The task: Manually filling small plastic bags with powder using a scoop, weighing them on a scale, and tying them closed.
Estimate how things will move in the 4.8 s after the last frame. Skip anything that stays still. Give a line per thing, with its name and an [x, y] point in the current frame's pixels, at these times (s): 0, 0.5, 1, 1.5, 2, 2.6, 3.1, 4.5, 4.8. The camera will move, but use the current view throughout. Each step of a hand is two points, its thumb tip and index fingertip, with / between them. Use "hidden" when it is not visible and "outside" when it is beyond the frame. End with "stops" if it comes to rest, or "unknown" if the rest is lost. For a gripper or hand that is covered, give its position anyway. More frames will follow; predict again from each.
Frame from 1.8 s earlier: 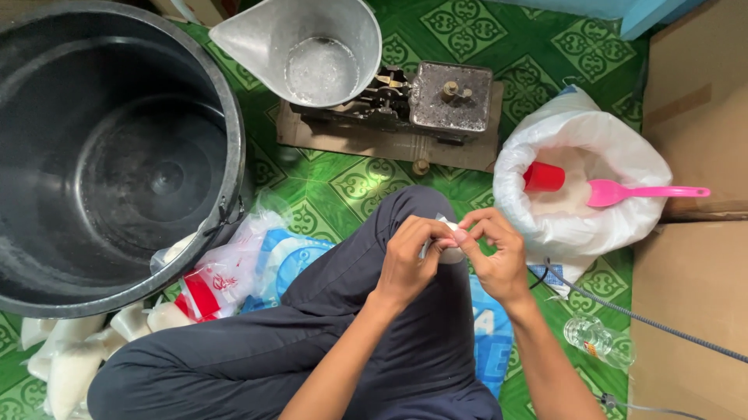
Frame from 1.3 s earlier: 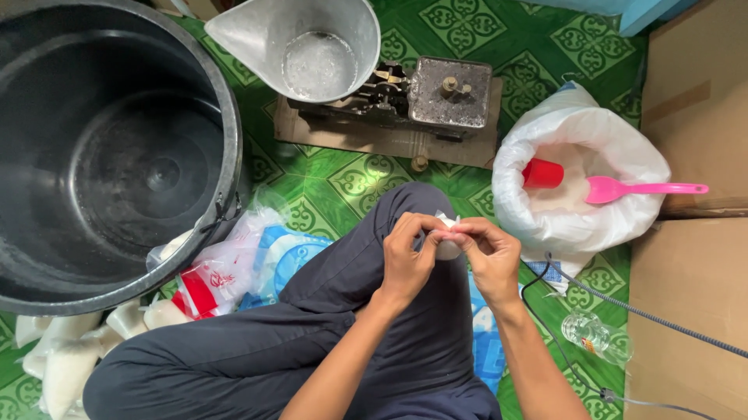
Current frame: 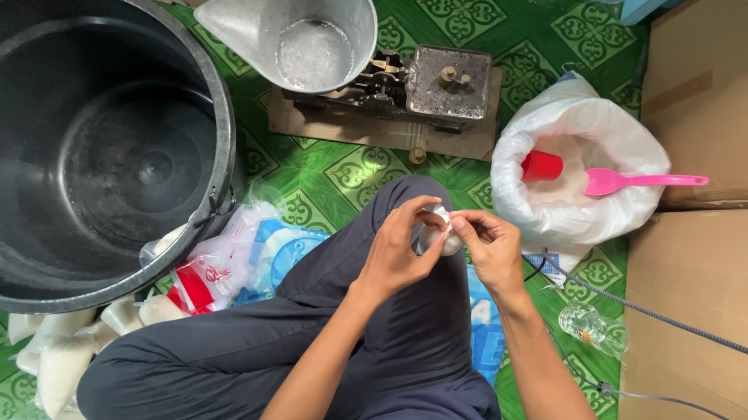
left hand: [446, 237]/[440, 197] [442, 236]/[435, 191] [443, 241]/[433, 193] [440, 246]/[445, 203] [452, 258]/[455, 225] [448, 241]/[444, 239] [437, 235]/[436, 240] [444, 222]/[436, 232] [432, 239]/[426, 210]
right hand: [453, 219]/[450, 215] [453, 226]/[452, 234] [451, 226]/[449, 235] [453, 239]/[457, 243] [458, 239]/[464, 241] [453, 246]/[460, 248] [448, 248]/[454, 249] [447, 243]/[451, 249] [445, 248]/[459, 242]

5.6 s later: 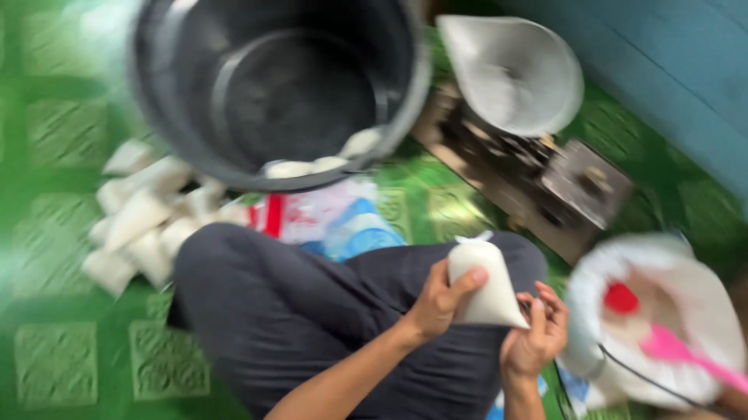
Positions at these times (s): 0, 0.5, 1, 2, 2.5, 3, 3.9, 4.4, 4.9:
small plastic bag of white powder: [485, 283] [286, 237] [97, 214] [137, 223] stops
small plastic bag of white powder: [363, 142] [363, 142] [363, 142] [363, 142] [363, 142] [363, 142] [343, 120] [343, 117] [323, 94]
left hand: [478, 276]/[486, 275] [243, 258]/[245, 223] [94, 239]/[19, 206] [145, 253]/[103, 252] [105, 246]/[58, 244] [154, 162]/[138, 141] [335, 132]/[327, 118] [328, 128]/[328, 132] [310, 86]/[313, 82]
right hand: [537, 305]/[544, 295] [385, 263]/[403, 244] [370, 249]/[375, 235] [262, 238]/[255, 214] [263, 232]/[257, 215] [278, 221]/[253, 206] [276, 238]/[268, 228] [236, 237]/[239, 230] [240, 222]/[235, 220]

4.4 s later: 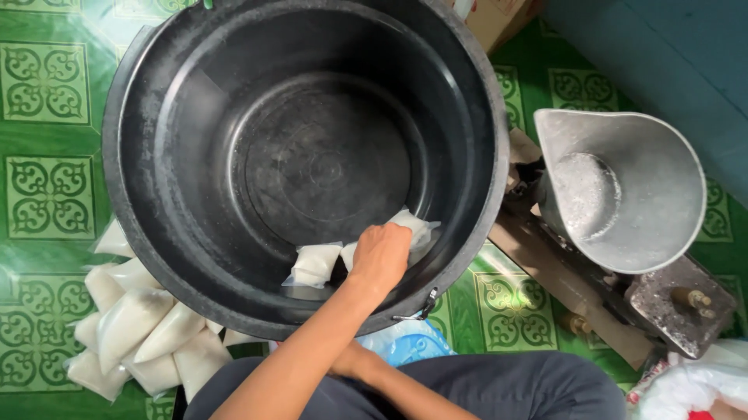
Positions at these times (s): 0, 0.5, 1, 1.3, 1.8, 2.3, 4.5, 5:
small plastic bag of white powder: [413, 231] [412, 243] outside outside outside outside outside outside
left hand: [398, 249]/[395, 252] [398, 235]/[402, 230] outside outside outside outside outside outside
right hand: [284, 387]/[284, 366] [299, 403]/[290, 390] outside/[488, 406] outside outside outside unknown

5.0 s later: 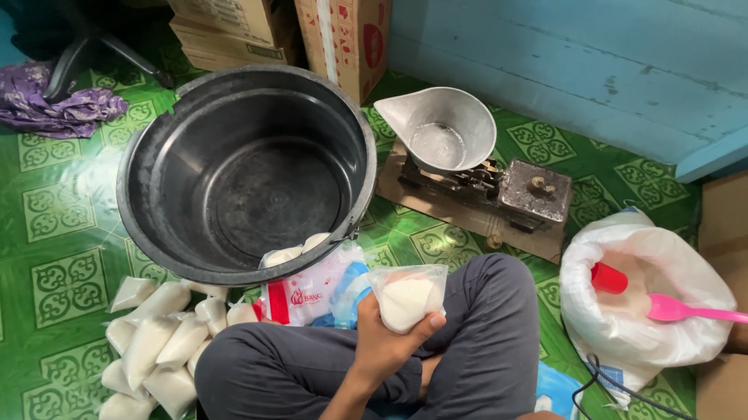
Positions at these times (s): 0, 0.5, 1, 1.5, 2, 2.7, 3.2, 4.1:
small plastic bag of white powder: [409, 300] [424, 299] [431, 302] [436, 303] [422, 320] [453, 353] [446, 326] [457, 297]
left hand: [439, 321]/[421, 286] [454, 323]/[434, 286] [461, 330]/[443, 283] [453, 325]/[445, 293] [445, 343]/[439, 322] [460, 386]/[450, 345] [454, 354]/[443, 317] [468, 321]/[456, 285]

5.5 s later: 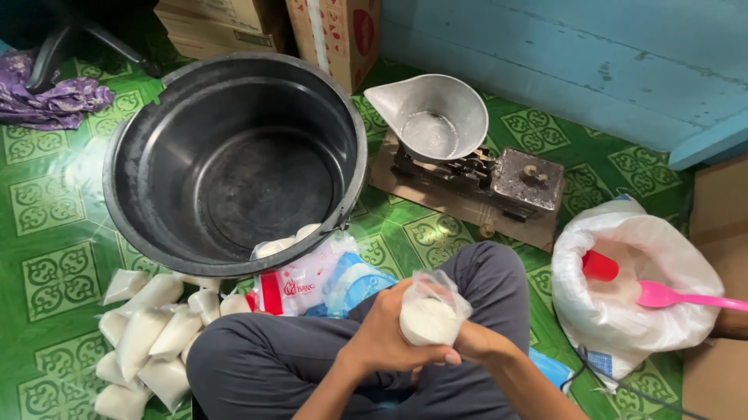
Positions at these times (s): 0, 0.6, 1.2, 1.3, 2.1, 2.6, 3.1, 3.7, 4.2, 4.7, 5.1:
small plastic bag of white powder: [432, 313] [427, 309] [421, 312] [422, 313] [424, 323] [454, 345] [466, 330] [514, 289] [533, 281] [551, 282] [550, 285]
left hand: [457, 362]/[448, 297] [450, 334]/[439, 292] [447, 335]/[435, 296] [447, 335]/[436, 298] [446, 340]/[443, 315] [461, 370]/[454, 341] [481, 348]/[484, 316] [504, 280]/[519, 281] [528, 276]/[535, 273] [546, 276]/[551, 270] [479, 270]/[481, 257]
right hand: [433, 334]/[420, 302] [466, 306]/[450, 277] [455, 299]/[471, 292] [456, 298]/[472, 291] [421, 286]/[453, 297] [451, 313]/[498, 304] [470, 318]/[497, 314] [510, 269]/[548, 283] [555, 281]/[557, 260] [569, 282]/[573, 282] [574, 282]/[578, 284]

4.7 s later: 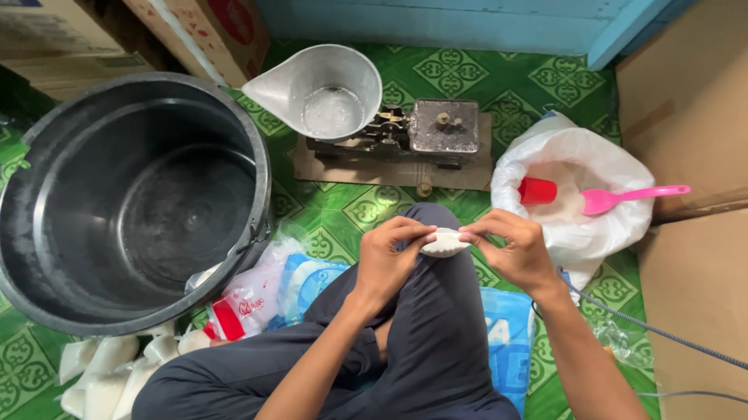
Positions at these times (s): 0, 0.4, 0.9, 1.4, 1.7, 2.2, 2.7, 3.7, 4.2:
small plastic bag of white powder: [443, 241] [443, 244] [449, 250] [448, 262] [439, 260] [429, 233] [434, 230] [445, 238] [440, 239]
left hand: [436, 237]/[436, 230] [383, 247]/[383, 233] [387, 290]/[359, 261] [379, 294]/[355, 262] [372, 300]/[353, 268] [344, 295]/[340, 285] [376, 267]/[371, 253] [438, 241]/[430, 232] [440, 235]/[434, 221]
right hand: [462, 234]/[464, 235] [466, 233]/[468, 236] [470, 238]/[471, 239] [475, 255]/[481, 250] [461, 242]/[462, 238] [445, 222]/[445, 218] [448, 225]/[446, 219] [468, 235]/[474, 228] [446, 259]/[454, 220]

